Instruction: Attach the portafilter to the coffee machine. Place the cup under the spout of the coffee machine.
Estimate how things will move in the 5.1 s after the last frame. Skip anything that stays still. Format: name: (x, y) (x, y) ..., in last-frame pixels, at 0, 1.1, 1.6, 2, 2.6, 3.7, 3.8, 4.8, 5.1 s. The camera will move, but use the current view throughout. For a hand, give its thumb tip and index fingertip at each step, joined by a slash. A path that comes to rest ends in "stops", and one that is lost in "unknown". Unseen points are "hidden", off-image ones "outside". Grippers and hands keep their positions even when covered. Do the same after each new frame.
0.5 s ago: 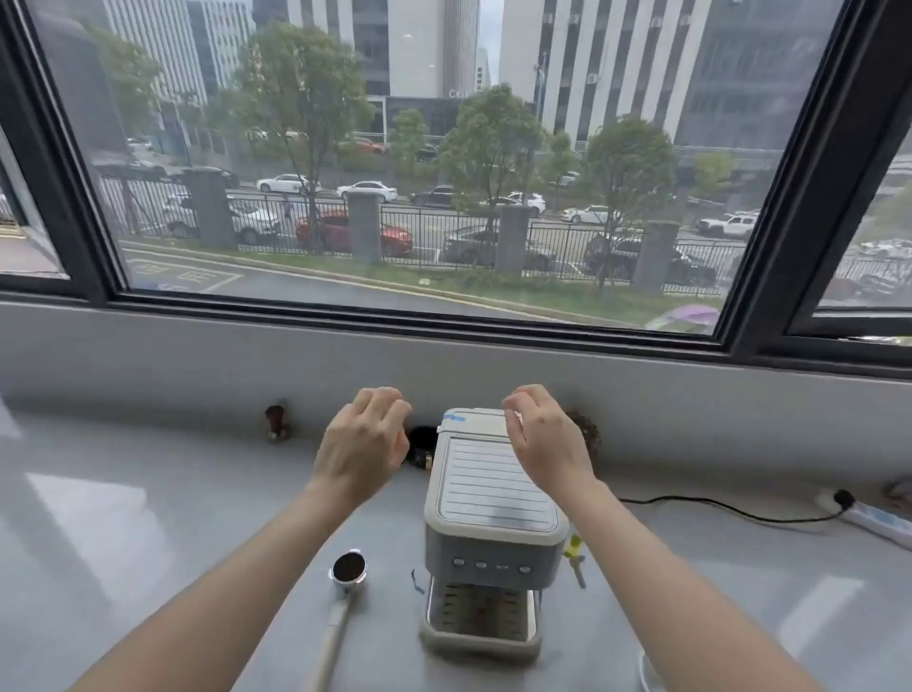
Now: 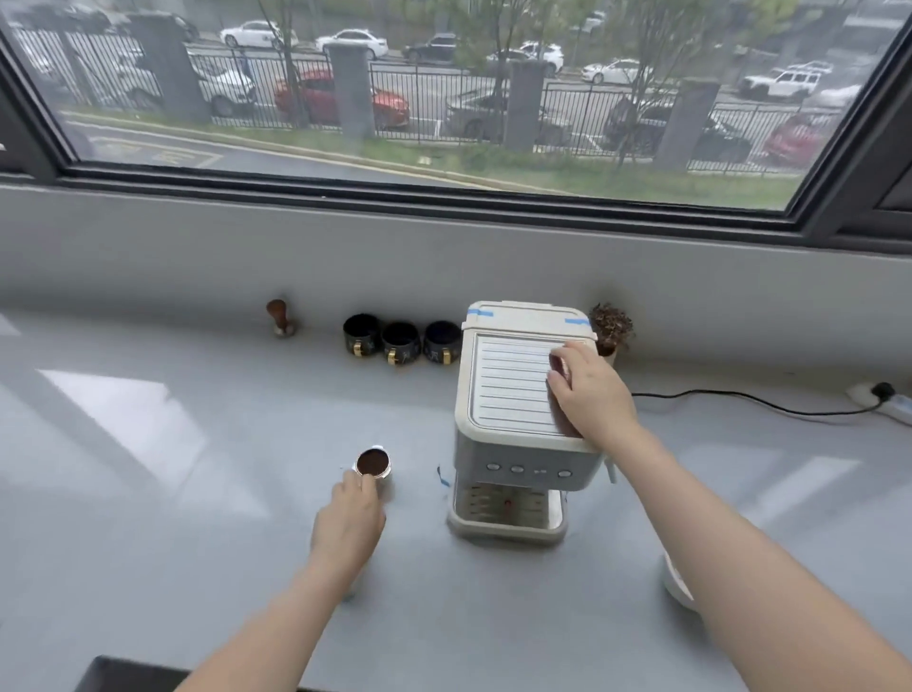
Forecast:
portafilter with cream handle: (370, 474) (462, 518) (467, 496) (463, 493) (453, 481) (500, 507) (499, 510) (516, 511) (517, 520)
left hand: (365, 538)/(364, 516) (441, 552)/(429, 567) (456, 515)/(449, 524) (460, 507)/(448, 521) (457, 495)/(449, 501) (504, 536)/(499, 529) (509, 541)/(502, 549) (526, 532)/(528, 561) (443, 443)/(440, 427)
right hand: (552, 368)/(552, 350) (561, 366)/(572, 340) (557, 366)/(568, 342) (557, 366)/(568, 341) (558, 365)/(569, 341) (560, 364)/(568, 340) (560, 365)/(569, 341) (564, 367)/(578, 343) (575, 375)/(577, 352)

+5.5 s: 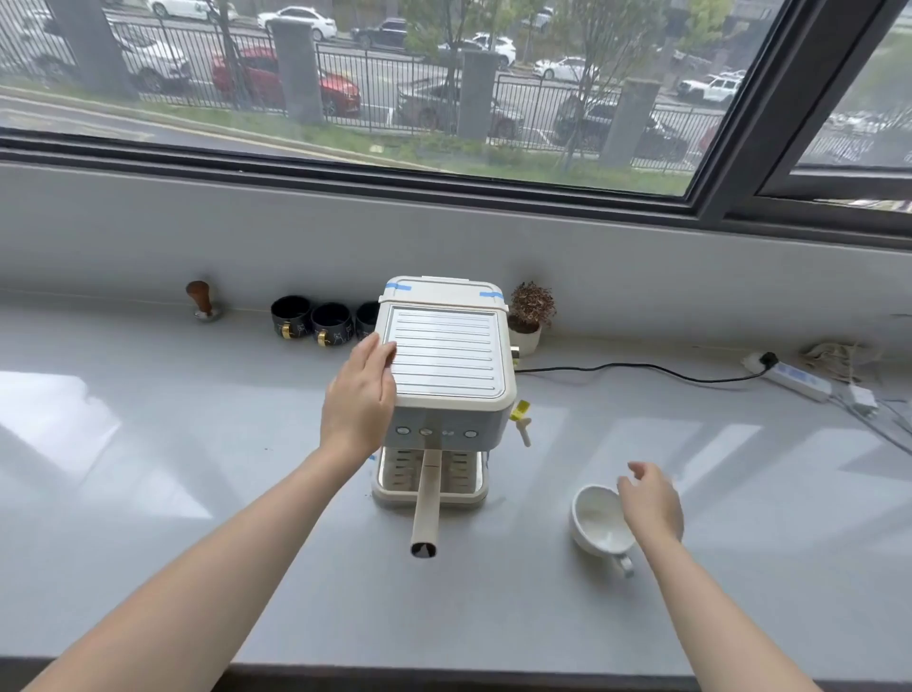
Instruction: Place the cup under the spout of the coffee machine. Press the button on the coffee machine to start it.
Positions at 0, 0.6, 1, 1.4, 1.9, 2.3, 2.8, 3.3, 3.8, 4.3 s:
white cup: (601, 522) (570, 512) (447, 479) (425, 462) stops
right hand: (627, 480)/(630, 468) (585, 533)/(581, 559) (473, 482)/(474, 509) (456, 454)/(456, 477) (462, 454)/(459, 472) (529, 413)/(533, 401) (447, 433)/(489, 385) (446, 433)/(489, 385) (445, 432)/(489, 385) (460, 420)/(491, 385)

